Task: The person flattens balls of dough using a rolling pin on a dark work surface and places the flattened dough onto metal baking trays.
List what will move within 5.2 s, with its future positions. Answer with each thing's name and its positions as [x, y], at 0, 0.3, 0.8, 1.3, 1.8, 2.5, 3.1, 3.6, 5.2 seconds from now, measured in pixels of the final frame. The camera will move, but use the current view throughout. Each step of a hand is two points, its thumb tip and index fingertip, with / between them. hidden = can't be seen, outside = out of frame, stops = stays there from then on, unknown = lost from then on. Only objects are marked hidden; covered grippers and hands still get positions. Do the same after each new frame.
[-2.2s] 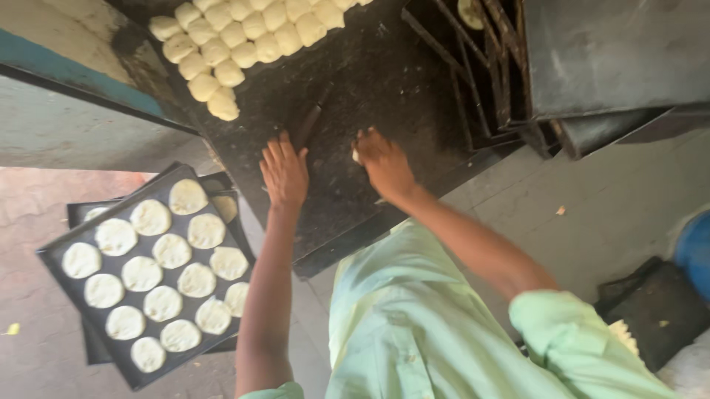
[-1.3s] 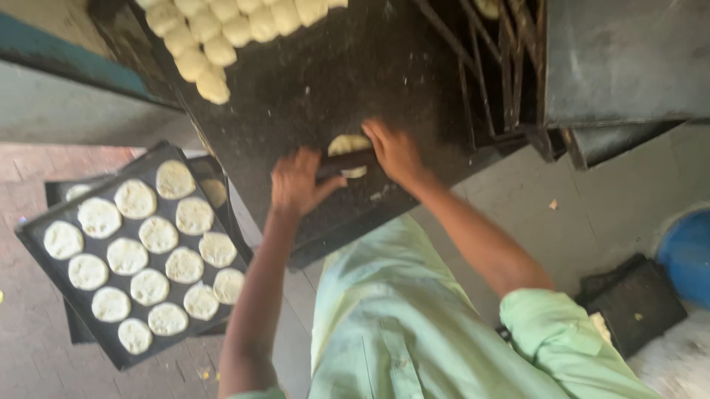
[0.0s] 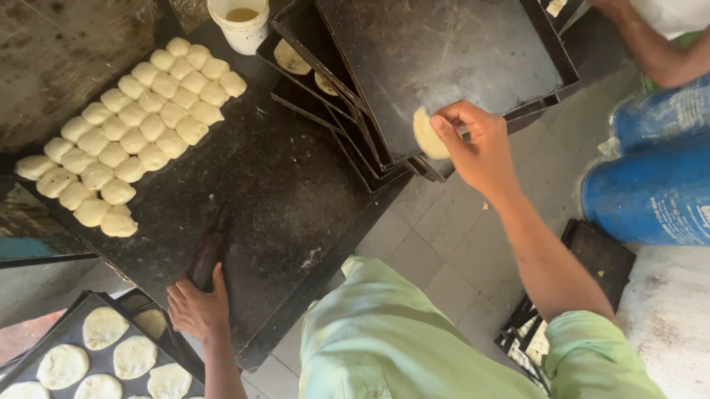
dark wooden rolling pin: [206, 257] [203, 262] [205, 272] [197, 259] [193, 256] [249, 237] [203, 258] hidden [173, 253]
pale dough piece: [429, 133] [416, 141] stops
pale dough piece: [119, 223] [119, 223] [119, 223] [247, 243] [254, 255] [259, 248] [277, 250] [332, 278] [382, 98]
left hand: [218, 263]/[183, 276] [219, 266]/[184, 280] [214, 273]/[180, 278] [202, 275]/[168, 274] [202, 272]/[168, 271] [241, 230]/[213, 221] [224, 260]/[194, 263] unknown
right hand: [424, 129]/[423, 130] [451, 112]/[434, 125] [155, 256]/[140, 249] [244, 247]/[218, 240] [257, 255]/[233, 246] [265, 203]/[260, 198] [277, 243]/[275, 224] [336, 267]/[326, 262] unknown

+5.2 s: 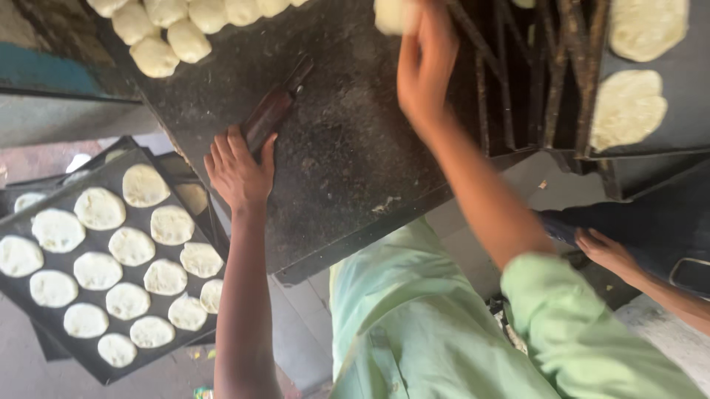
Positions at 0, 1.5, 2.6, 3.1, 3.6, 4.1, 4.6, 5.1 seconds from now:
dark wooden rolling pin: [265, 119] [331, 150] [268, 133] [262, 139] [255, 136] [253, 134] [269, 143] [315, 150]
pale dough piece: hidden [334, 149] outside outside outside outside hidden hidden
pale dough piece: hidden hidden hidden hidden outside [321, 85] [340, 170] [325, 171]
left hand: [274, 133]/[235, 124] [328, 150]/[291, 117] [278, 145]/[241, 141] [272, 151]/[235, 147] [266, 150]/[227, 144] [266, 152]/[226, 147] [278, 153]/[239, 142] [313, 155]/[277, 129]

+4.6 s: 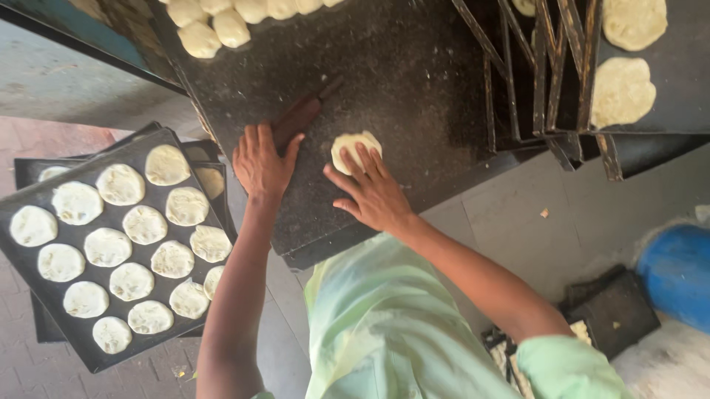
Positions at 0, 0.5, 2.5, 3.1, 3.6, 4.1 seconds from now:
dark wooden rolling pin: [293, 121] [335, 132] [269, 116] [274, 127] [337, 142] [293, 102]
pale dough piece: hidden hidden [369, 37] [341, 154] [346, 150] [356, 143]
left hand: [300, 131]/[266, 116] [334, 135]/[302, 110] [273, 134]/[239, 120] [278, 145]/[244, 126] [333, 147]/[303, 125] [301, 125]/[264, 108]
right hand: [330, 195]/[324, 153] [368, 90]/[365, 77] [380, 74]/[375, 49] [337, 171]/[337, 132] [368, 104]/[366, 98] [350, 132]/[356, 123]

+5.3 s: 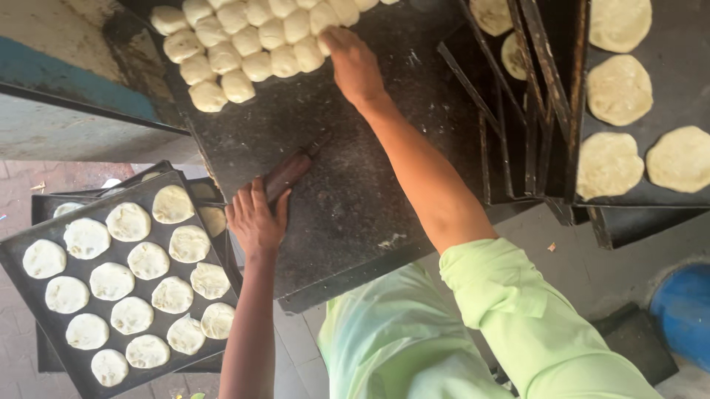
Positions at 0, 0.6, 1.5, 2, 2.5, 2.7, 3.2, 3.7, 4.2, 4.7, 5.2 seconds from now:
dark wooden rolling pin: [285, 176] [284, 178] [337, 196] [296, 170] [281, 176] [283, 170] [276, 167] [277, 174] [326, 194] [284, 168] [293, 167]
pale dough piece: [327, 43] [348, 153] [343, 189] [439, 210] [663, 78] stops
pale dough piece: [308, 54] [308, 54] [308, 54] [308, 54] [308, 54] [308, 54] [350, 173] [331, 193] [335, 199] [342, 205] hidden
left hand: [288, 191]/[256, 177] [285, 192]/[254, 178] [333, 208]/[313, 180] [301, 178]/[269, 168] [290, 180]/[259, 178] [287, 184]/[256, 174] [282, 182]/[250, 171] [281, 187]/[249, 170] [323, 194]/[294, 175] [293, 185]/[260, 172] [298, 178]/[268, 168]
right hand: [335, 54]/[325, 29] [350, 176]/[336, 159] [369, 170]/[369, 157] [452, 193]/[451, 186] [677, 83]/[646, 95] [370, 113]/[374, 105] [362, 178]/[358, 153] [325, 216]/[325, 178] [357, 164]/[354, 158] [340, 203]/[344, 196] outside

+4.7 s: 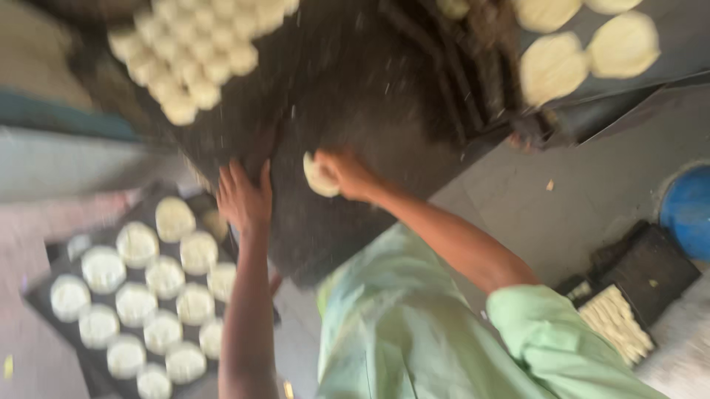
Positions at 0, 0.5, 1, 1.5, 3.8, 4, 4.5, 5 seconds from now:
dark wooden rolling pin: [259, 153] [267, 151] [262, 155] [253, 150] [271, 160] [266, 169] [263, 154] [267, 159]
pale dough piece: [321, 175] hidden hidden hidden outside stops
pale dough piece: [242, 59] [242, 59] [237, 55] [328, 154] hidden hidden hidden hidden
pale dough piece: [204, 94] [204, 94] [204, 94] [204, 94] [204, 94] [206, 104] [338, 151] [329, 160]
right hand: [318, 173]/[322, 167] outside [245, 72]/[227, 53] [329, 169]/[312, 145] [381, 20]/[371, 33] [221, 110]/[198, 94] [339, 172]/[332, 145] [319, 205]/[307, 168]

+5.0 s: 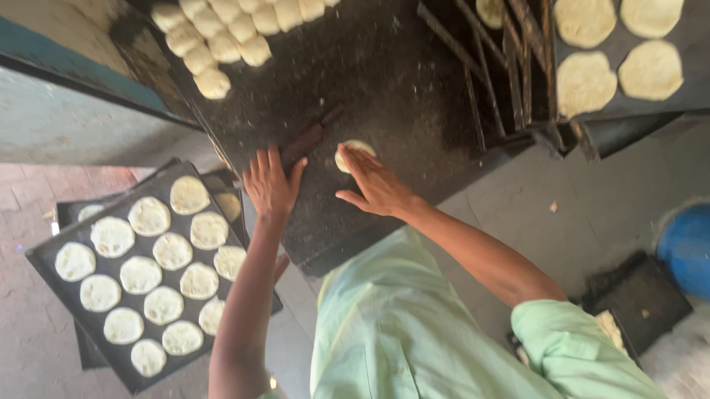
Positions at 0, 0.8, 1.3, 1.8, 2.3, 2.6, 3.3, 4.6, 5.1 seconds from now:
dark wooden rolling pin: [298, 145] [304, 148] [299, 146] [296, 142] [296, 134] [294, 127] [310, 140] [299, 140] [296, 143]
pale dough piece: [354, 156] [351, 162] [641, 5] hidden hidden hidden hidden hidden hidden
pale dough piece: [255, 51] [255, 51] [255, 51] [255, 51] [258, 53] [362, 142] [355, 153] hidden hidden
left hand: [305, 162]/[273, 147] [312, 160]/[284, 151] [304, 155]/[272, 149] [304, 153]/[275, 143] [301, 148]/[270, 137] [301, 146]/[269, 136] [314, 158]/[284, 149] [303, 150]/[275, 148] [308, 154]/[276, 144]
right hand: [343, 195]/[337, 157] [359, 145]/[365, 129] outside outside [272, 56]/[254, 42] [373, 155]/[369, 133] [335, 186]/[340, 154] unknown

